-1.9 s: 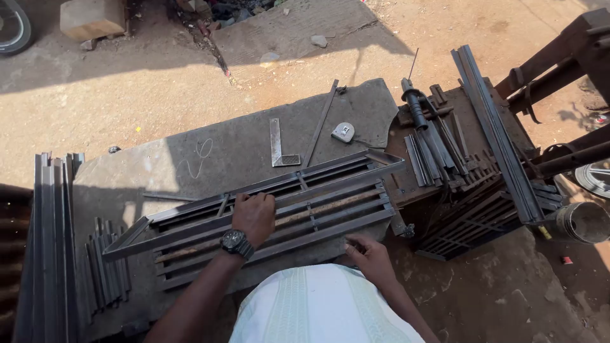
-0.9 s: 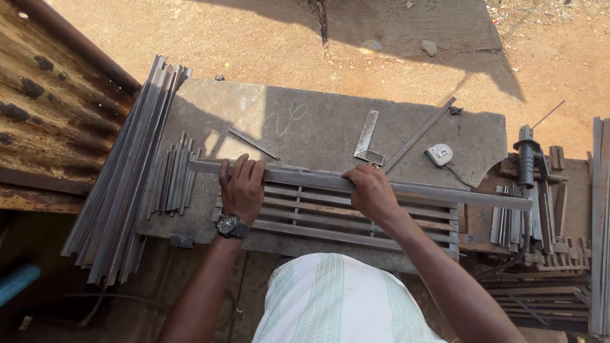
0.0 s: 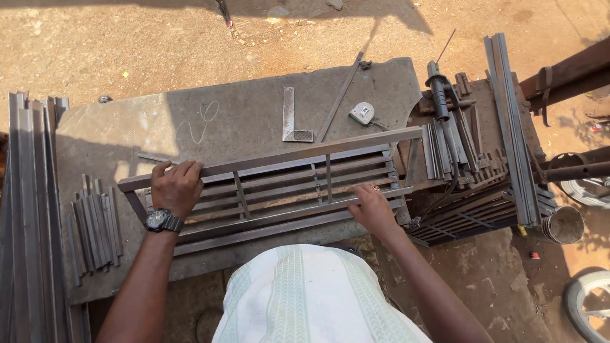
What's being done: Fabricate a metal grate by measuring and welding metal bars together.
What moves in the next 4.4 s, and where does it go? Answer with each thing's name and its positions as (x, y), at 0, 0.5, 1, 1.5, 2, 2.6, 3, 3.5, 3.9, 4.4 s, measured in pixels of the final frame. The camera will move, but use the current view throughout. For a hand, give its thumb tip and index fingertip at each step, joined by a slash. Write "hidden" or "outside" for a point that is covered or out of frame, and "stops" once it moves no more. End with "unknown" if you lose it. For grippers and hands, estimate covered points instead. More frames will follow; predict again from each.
rectangular steel frame with two crossbars: (281, 186) (288, 174) (291, 175) (292, 176) (294, 177) (292, 183) stops
left hand: (196, 177)/(200, 165) (208, 167)/(208, 162) (211, 173)/(211, 162) (210, 172)/(210, 160) (209, 175)/(210, 163) (205, 181)/(203, 168) (205, 184)/(204, 171) stops
right hand: (347, 206)/(350, 190) (360, 205)/(355, 195) (363, 202)/(353, 196) (361, 199)/(353, 195) (360, 200)/(354, 194) (357, 201)/(352, 195) (357, 205)/(351, 196) (355, 205)/(350, 196) (356, 204)/(350, 194) (359, 201)/(355, 191)

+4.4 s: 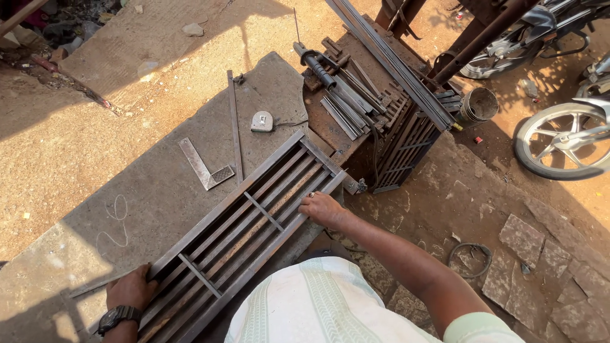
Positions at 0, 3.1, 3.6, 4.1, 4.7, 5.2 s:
rectangular steel frame with two crossbars: (234, 242) (220, 254) stops
bundle of long flat steel bars: (389, 61) (419, 11) (420, 10) (429, 5) (355, 154) (160, 337)
right hand: (311, 217)/(302, 210) (421, 87)/(422, 83) (419, 80)/(426, 92) (427, 86)/(434, 104) (402, 219)/(404, 210) (204, 233)/(207, 225)

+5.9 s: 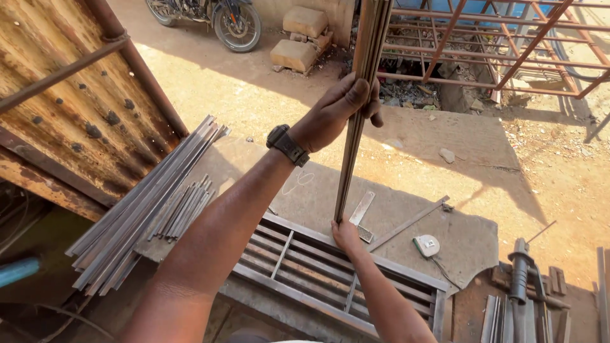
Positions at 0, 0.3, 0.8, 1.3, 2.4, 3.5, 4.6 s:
bundle of long flat steel bars: (360, 105) (350, 120) (300, 206) (328, 266) (333, 276) (351, 298) (344, 292)
left hand: (361, 87)/(376, 98) (355, 102)/(355, 111) (230, 163)/(242, 169) (275, 234)/(275, 238) (230, 236)/(230, 233) (247, 241)/(247, 233) (246, 234)/(245, 233)
right hand: (331, 220)/(338, 218) (328, 221)/(334, 221) (411, 265)/(416, 254) (429, 320)/(433, 309) (472, 332)/(475, 326) outside (475, 337)/(486, 336)

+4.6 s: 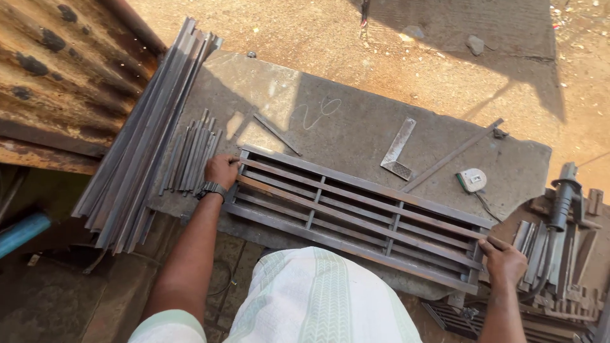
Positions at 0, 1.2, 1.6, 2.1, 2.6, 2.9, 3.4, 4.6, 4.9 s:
bundle of long flat steel bars: (355, 213) (341, 201) (338, 201) (337, 204) (339, 210) (338, 209) (349, 216) stops
left hand: (239, 163)/(237, 161) (225, 156)/(221, 154) (222, 154)/(219, 152) (220, 172)/(216, 158) (221, 175)/(218, 166) (223, 168)/(220, 158) (228, 175)/(226, 171) (222, 176)/(223, 171) (224, 187)/(224, 178)
right hand: (480, 241)/(490, 239) (468, 225)/(477, 223) (466, 221)/(474, 219) (459, 255)/(466, 241) (463, 258)/(467, 248) (464, 248)/(469, 238) (473, 254)/(483, 253) (476, 254)/(492, 253) (469, 264)/(480, 257)

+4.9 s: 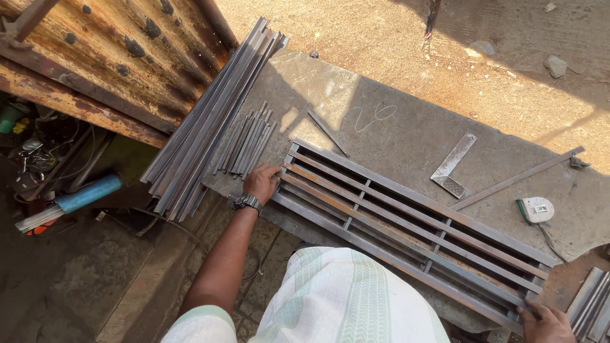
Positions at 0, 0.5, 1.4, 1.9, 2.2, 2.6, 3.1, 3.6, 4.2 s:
bundle of long flat steel bars: (395, 229) (399, 227) (371, 226) (368, 224) (369, 223) (369, 224) (389, 241) (389, 241) (372, 231)
left hand: (277, 179)/(279, 170) (280, 178)/(278, 174) (255, 174)/(250, 171) (253, 176)/(249, 173) (248, 178)/(240, 180) (252, 180)/(247, 179) (263, 188)/(267, 186) (270, 187)/(271, 180) (261, 175)/(262, 168)
right hand: (518, 311)/(533, 306) (520, 318)/(527, 320) (509, 298)/(512, 299) (509, 295)/(513, 297) (504, 302)/(508, 303) (500, 306)/(506, 308) (511, 326)/(518, 332) (516, 318)/(532, 319) (494, 310)/(504, 308)

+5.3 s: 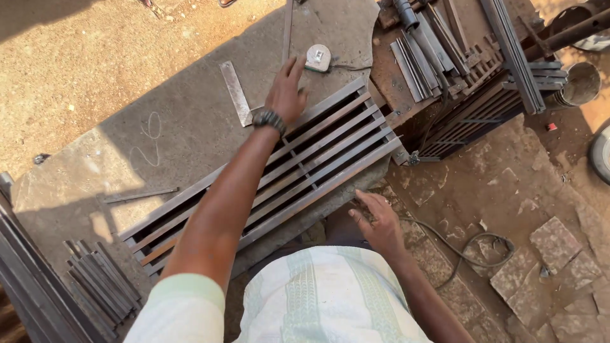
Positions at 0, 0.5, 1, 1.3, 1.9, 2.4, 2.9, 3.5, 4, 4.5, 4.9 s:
bundle of long flat steel bars: (269, 184) (269, 184) (269, 184) (269, 184) (257, 183) (255, 187) stops
white and green tape measure: (317, 58) (316, 42) (398, 198) (405, 202) (443, 223) (441, 224) (440, 224) (436, 213) (437, 207) stops
left hand: (303, 92)/(300, 58) (305, 45)/(301, 45) (392, 215)/(403, 185) (372, 171)/(383, 159) (348, 149)/(346, 140) (349, 151)/(345, 143) (346, 148)/(345, 141) (342, 136)/(337, 132) stops
right hand: (352, 214)/(357, 193) (385, 205)/(389, 182) (383, 204)/(382, 192) (394, 212)/(400, 194) (424, 222)/(432, 217) (422, 224)/(429, 220) (420, 223)/(428, 220) (419, 213)/(426, 209) (418, 208)/(425, 205) stops

